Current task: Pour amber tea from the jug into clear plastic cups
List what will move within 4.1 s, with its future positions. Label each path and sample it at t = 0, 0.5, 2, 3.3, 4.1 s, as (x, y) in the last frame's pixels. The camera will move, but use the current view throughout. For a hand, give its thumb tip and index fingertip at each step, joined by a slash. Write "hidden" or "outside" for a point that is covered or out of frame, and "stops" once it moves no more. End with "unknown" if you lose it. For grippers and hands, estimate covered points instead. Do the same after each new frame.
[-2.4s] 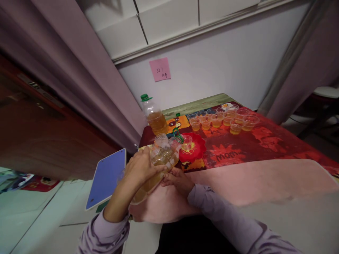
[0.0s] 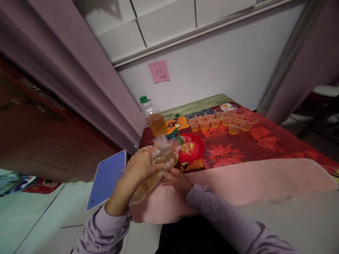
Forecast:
open plastic tea jug with green handle: (154, 169) (154, 169) (154, 170) (149, 167) (146, 171)
left hand: (163, 165)/(153, 155) (164, 165)/(153, 155) (164, 166)/(153, 155) (151, 177)/(132, 163) (151, 183)/(131, 171)
right hand: (162, 174)/(160, 174) (163, 174)/(160, 174) (162, 175)/(159, 173) (163, 175)/(162, 167) (181, 150)/(185, 136)

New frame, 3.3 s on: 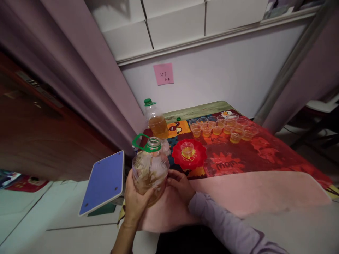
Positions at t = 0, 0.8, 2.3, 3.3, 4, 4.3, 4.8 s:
clear plastic cup: (187, 150) (186, 150) (226, 133) (224, 136) stops
clear plastic cup: hidden hidden hidden (165, 146) (166, 132) (188, 147) (188, 151)
left hand: (153, 183)/(133, 168) (153, 190)/(132, 176) (154, 188)/(133, 175) (155, 191)/(134, 175) (156, 190)/(134, 174) stops
right hand: (166, 182)/(164, 173) (183, 156)/(187, 141) (217, 134)/(227, 125) (165, 148)/(165, 149) (169, 136)/(168, 138) (191, 149)/(190, 152) (194, 153)/(191, 147)

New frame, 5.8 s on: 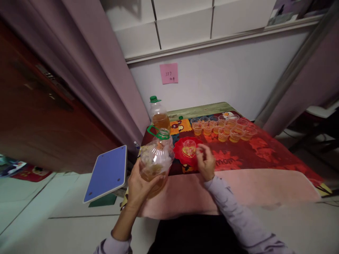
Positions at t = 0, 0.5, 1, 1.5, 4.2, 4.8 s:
open plastic tea jug with green handle: (157, 164) (159, 171) stops
left hand: (161, 174)/(143, 159) (163, 177)/(154, 155) (163, 174)/(155, 154) (164, 171)/(157, 155) (167, 170)/(159, 155) (166, 170)/(159, 158)
right hand: (198, 152)/(197, 146) (172, 172)/(167, 162) (173, 171)/(167, 168) (173, 169)/(169, 169) stops

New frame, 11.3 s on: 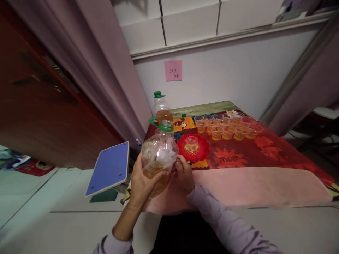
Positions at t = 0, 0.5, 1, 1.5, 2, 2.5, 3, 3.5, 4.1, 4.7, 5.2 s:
open plastic tea jug with green handle: (158, 159) (160, 167) (159, 166) (160, 164) (160, 164) (160, 163) stops
left hand: (164, 170)/(144, 152) (164, 172)/(155, 148) (166, 168)/(158, 145) (167, 165)/(160, 143) (167, 165)/(160, 146) (168, 164)/(162, 148) (169, 163)/(162, 149) (170, 163)/(162, 148) (171, 163)/(161, 146) (171, 163)/(162, 149) (167, 165)/(158, 143)

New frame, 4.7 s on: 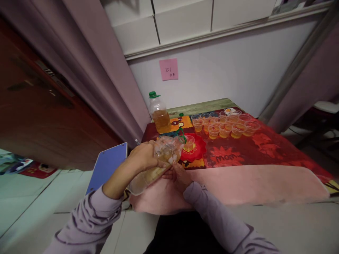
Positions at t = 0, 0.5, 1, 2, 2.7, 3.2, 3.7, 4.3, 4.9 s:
open plastic tea jug with green handle: (156, 163) (157, 162) (153, 162) (152, 162) (150, 162) (148, 164) (146, 167) stops
clear plastic cup: (189, 143) (189, 143) (189, 143) (190, 141) (231, 139) stops
clear plastic cup: hidden hidden hidden hidden hidden hidden (163, 145) (163, 144) (173, 130)
left hand: (166, 164)/(157, 150) (162, 166)/(154, 144) (157, 175)/(137, 159) (160, 175)/(135, 161) (158, 175)/(133, 163) (157, 176)/(132, 164) (155, 179)/(130, 167) stops
right hand: (172, 161)/(167, 163) (170, 163)/(168, 159) (169, 168)/(165, 162) (187, 142)/(193, 135) (227, 138)/(235, 133) (226, 137)/(236, 127) (164, 147)/(162, 143) (163, 145)/(163, 144) (175, 130)/(176, 132)

